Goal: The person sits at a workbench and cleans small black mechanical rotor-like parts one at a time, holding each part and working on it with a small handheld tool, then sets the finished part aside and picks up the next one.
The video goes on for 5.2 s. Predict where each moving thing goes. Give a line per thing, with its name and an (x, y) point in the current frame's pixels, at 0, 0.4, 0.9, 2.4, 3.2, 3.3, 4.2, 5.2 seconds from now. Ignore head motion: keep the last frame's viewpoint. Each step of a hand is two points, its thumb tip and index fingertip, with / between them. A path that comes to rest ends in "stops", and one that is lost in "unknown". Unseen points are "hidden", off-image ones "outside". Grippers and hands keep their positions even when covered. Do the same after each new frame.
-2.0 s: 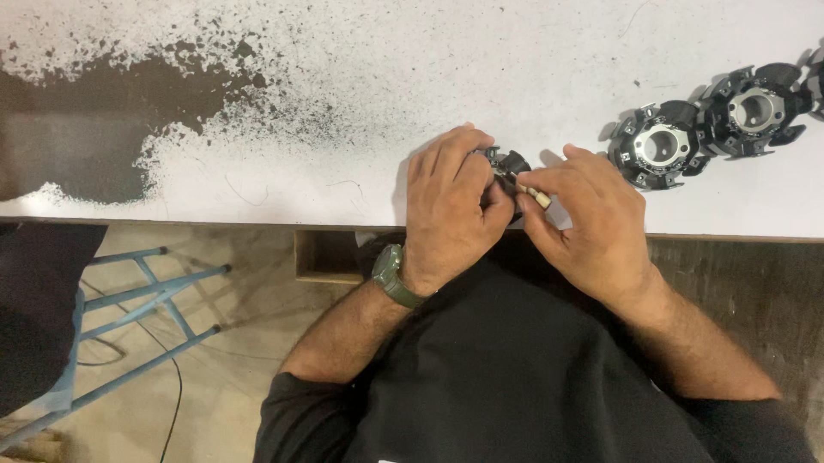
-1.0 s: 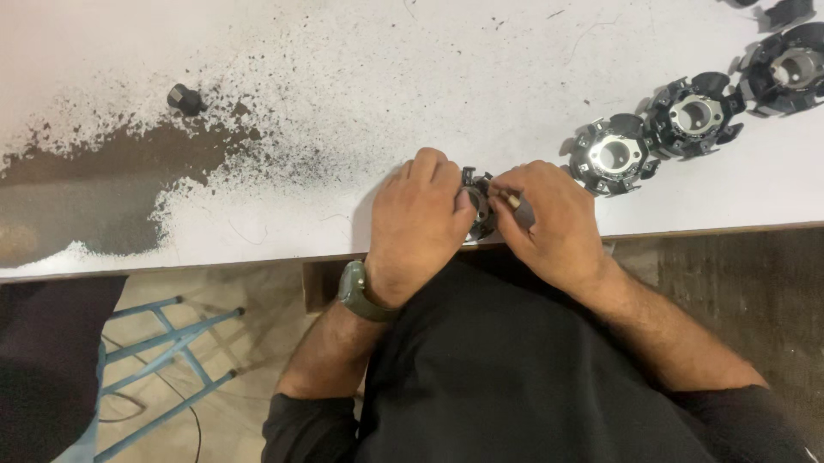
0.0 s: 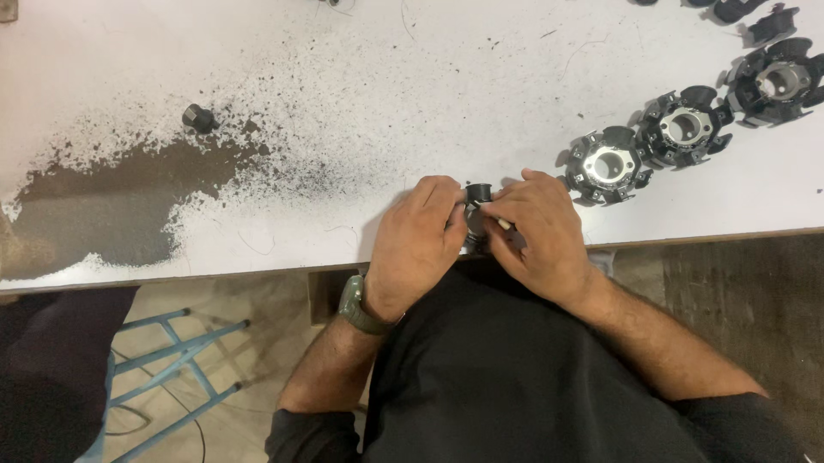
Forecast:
black round stator with metal hub: (471, 219) (473, 222) (486, 221) outside hidden hidden hidden hidden
small blade tool with cream taped handle: (502, 223) (503, 228) (584, 192) hidden (558, 135) (532, 146) (526, 186) (532, 240)
small black coil bobbin: (198, 118) (198, 118) (198, 118) (198, 118) (283, 128) (376, 158) (510, 206) (509, 208)
left hand: (461, 211)/(458, 197) (461, 226)/(462, 210) (508, 247)/(473, 175) (731, 194)/(774, 110) (294, 110)/(307, 104) (382, 160)/(400, 140) (489, 232)/(507, 200) (495, 236)/(496, 221)
right hand: (488, 223)/(488, 208) (485, 226)/(488, 212) (583, 197)/(597, 188) outside (552, 163)/(555, 141) (526, 191)/(527, 155) (514, 227)/(524, 198) (517, 234)/(524, 225)

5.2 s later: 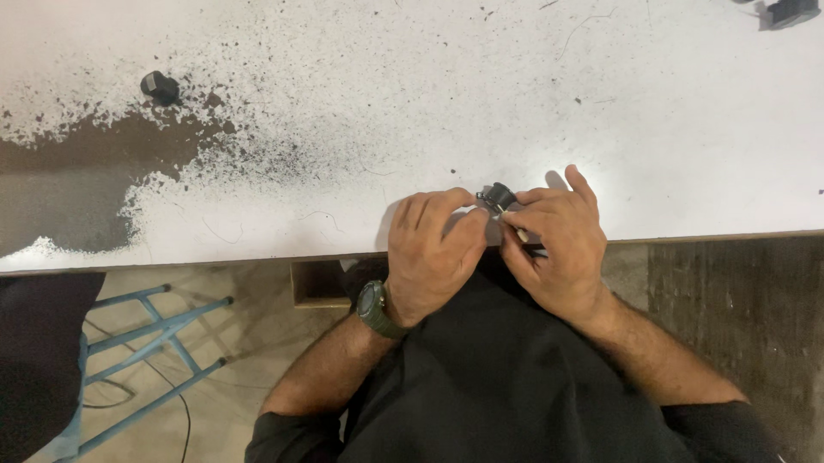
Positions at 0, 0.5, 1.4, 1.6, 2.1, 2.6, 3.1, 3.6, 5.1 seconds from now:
small blade tool with cream taped handle: (520, 233) (519, 236) (534, 216) (537, 211) (508, 183) (509, 181) (508, 183) (512, 182) (576, 159)
small black coil bobbin: hidden hidden hidden hidden hidden hidden hidden (164, 26) outside
left hand: (481, 227)/(482, 212) (483, 217)/(482, 206) (471, 216)/(469, 201) (470, 215)/(466, 176) (464, 213)/(464, 200) (457, 219)/(457, 208) (466, 205)/(464, 197) (464, 211)/(456, 207) (317, 43)/outside
right hand: (505, 225)/(512, 217) (504, 228)/(511, 222) (504, 228)/(498, 224) (536, 238)/(525, 227) (491, 227)/(500, 195) (487, 231)/(502, 199) (493, 233)/(503, 199) (500, 228)/(506, 196) (578, 165)/(586, 152)

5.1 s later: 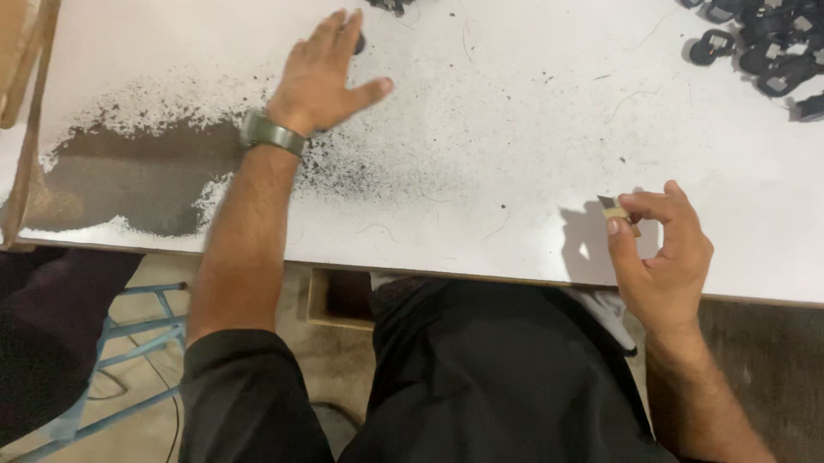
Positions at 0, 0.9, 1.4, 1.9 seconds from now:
small blade tool with cream taped handle: (617, 215) (531, 234) (553, 225) (562, 263)
small black coil bobbin: hidden (519, 234) (530, 245) (536, 248)
small black coil bobbin: (355, 42) (532, 154) stops
left hand: (392, 86)/(357, 8) (518, 247)/(505, 226) (514, 296)/(540, 266) (517, 265)/(516, 255)
right hand: (618, 220)/(627, 210) (513, 274)/(521, 247) (532, 268)/(545, 238) (538, 277)/(551, 275)

